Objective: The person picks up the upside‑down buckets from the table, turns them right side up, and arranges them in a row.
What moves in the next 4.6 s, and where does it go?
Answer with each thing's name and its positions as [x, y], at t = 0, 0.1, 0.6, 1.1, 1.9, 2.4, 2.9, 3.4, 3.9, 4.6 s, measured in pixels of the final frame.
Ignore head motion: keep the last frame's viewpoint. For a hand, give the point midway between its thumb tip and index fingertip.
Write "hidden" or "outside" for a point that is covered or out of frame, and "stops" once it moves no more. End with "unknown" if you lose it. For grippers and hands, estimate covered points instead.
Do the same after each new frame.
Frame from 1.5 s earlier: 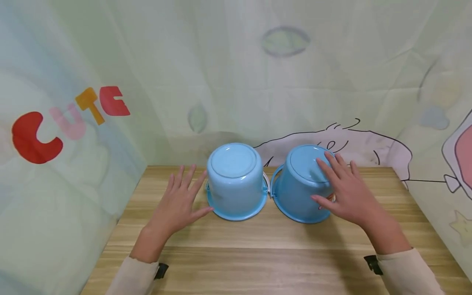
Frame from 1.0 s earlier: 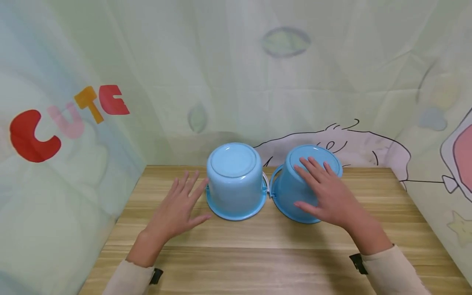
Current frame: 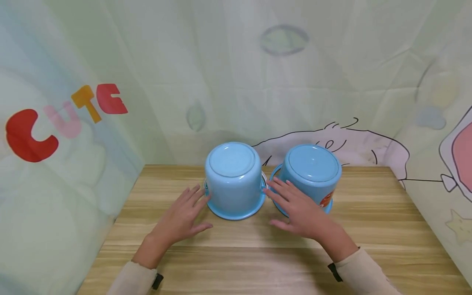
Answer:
right hand: [258, 205] [256, 207] [253, 212] [250, 211] stops

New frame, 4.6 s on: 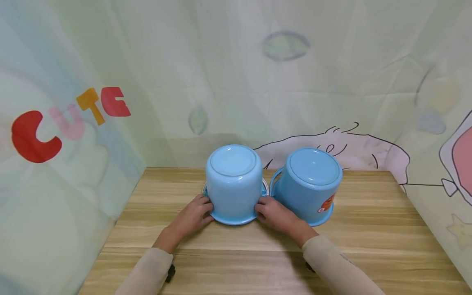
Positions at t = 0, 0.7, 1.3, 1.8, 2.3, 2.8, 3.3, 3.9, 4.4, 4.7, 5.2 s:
light blue bucket with white handle: [235, 185] [236, 185] [236, 184] [237, 181] [239, 172] [242, 165] [244, 162] [242, 169] [241, 180] [240, 183] [240, 185]
left hand: [205, 215] [204, 215] [202, 213] [205, 211] [203, 203] [203, 197] [204, 190] [204, 184] [202, 174] [203, 167] [203, 156]
right hand: [249, 213] [251, 216] [251, 214] [254, 211] [257, 202] [264, 196] [267, 192] [266, 186] [264, 179] [262, 172] [257, 157]

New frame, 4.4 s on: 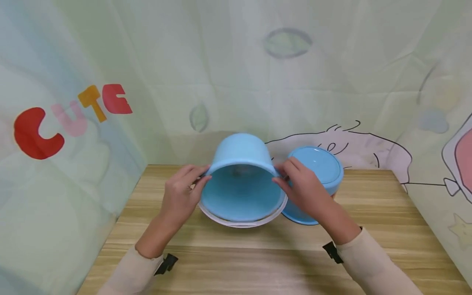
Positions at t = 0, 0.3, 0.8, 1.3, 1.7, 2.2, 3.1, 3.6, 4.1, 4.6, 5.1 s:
light blue bucket with white handle: [242, 178] [241, 181] [240, 183] [238, 182] [239, 183] [239, 186] [239, 188] [239, 189] [239, 188] [238, 185] [237, 178]
left hand: [203, 172] [204, 165] [203, 154] [204, 150] [206, 151] [207, 153] [208, 154] [201, 158] [199, 174] [198, 174] [199, 166]
right hand: [264, 178] [263, 170] [258, 155] [254, 151] [254, 153] [252, 155] [253, 155] [256, 156] [261, 175] [259, 173] [257, 164]

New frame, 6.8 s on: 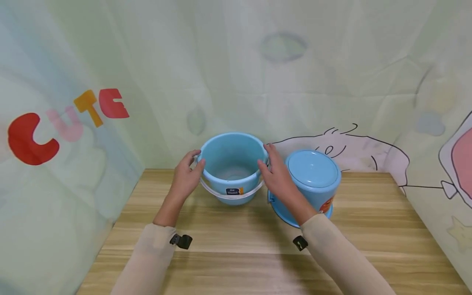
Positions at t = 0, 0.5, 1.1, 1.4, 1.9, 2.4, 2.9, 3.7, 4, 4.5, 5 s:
left hand: [195, 154] [198, 153] [224, 168] [238, 182] [256, 203] [267, 217] stops
right hand: [251, 152] [262, 151] [302, 161] [317, 172] [334, 191] [332, 211] [326, 217] [321, 218] stops

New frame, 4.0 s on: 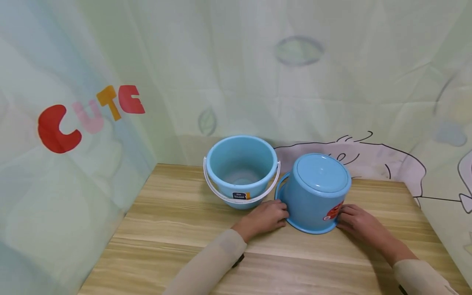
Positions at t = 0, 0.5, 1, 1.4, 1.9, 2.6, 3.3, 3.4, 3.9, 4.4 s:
blue bucket with red sticker: [315, 193] [315, 193] [315, 193] [316, 194] [316, 192] [317, 185] [318, 177] [319, 176] [319, 187] [318, 193]
left hand: [276, 220] [276, 220] [276, 220] [275, 219] [273, 217] [276, 210] [279, 198] [280, 195] [277, 185] [279, 172]
right hand: [326, 222] [326, 223] [326, 223] [330, 227] [332, 225] [338, 219] [349, 202] [350, 199] [348, 190] [348, 180]

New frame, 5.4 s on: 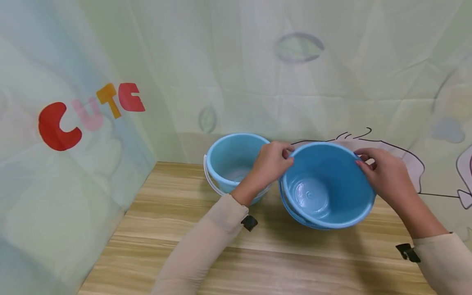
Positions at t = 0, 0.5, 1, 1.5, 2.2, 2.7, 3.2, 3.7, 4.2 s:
blue bucket with red sticker: [326, 186] [326, 193] [326, 196] [328, 197] [328, 197] [327, 191] [326, 182] [325, 178] [324, 176]
left hand: [284, 154] [283, 158] [278, 165] [285, 172] [288, 183] [286, 175] [285, 164] [284, 158] [285, 158]
right hand: [344, 157] [338, 161] [336, 165] [341, 167] [352, 187] [350, 181] [349, 171] [348, 166] unknown

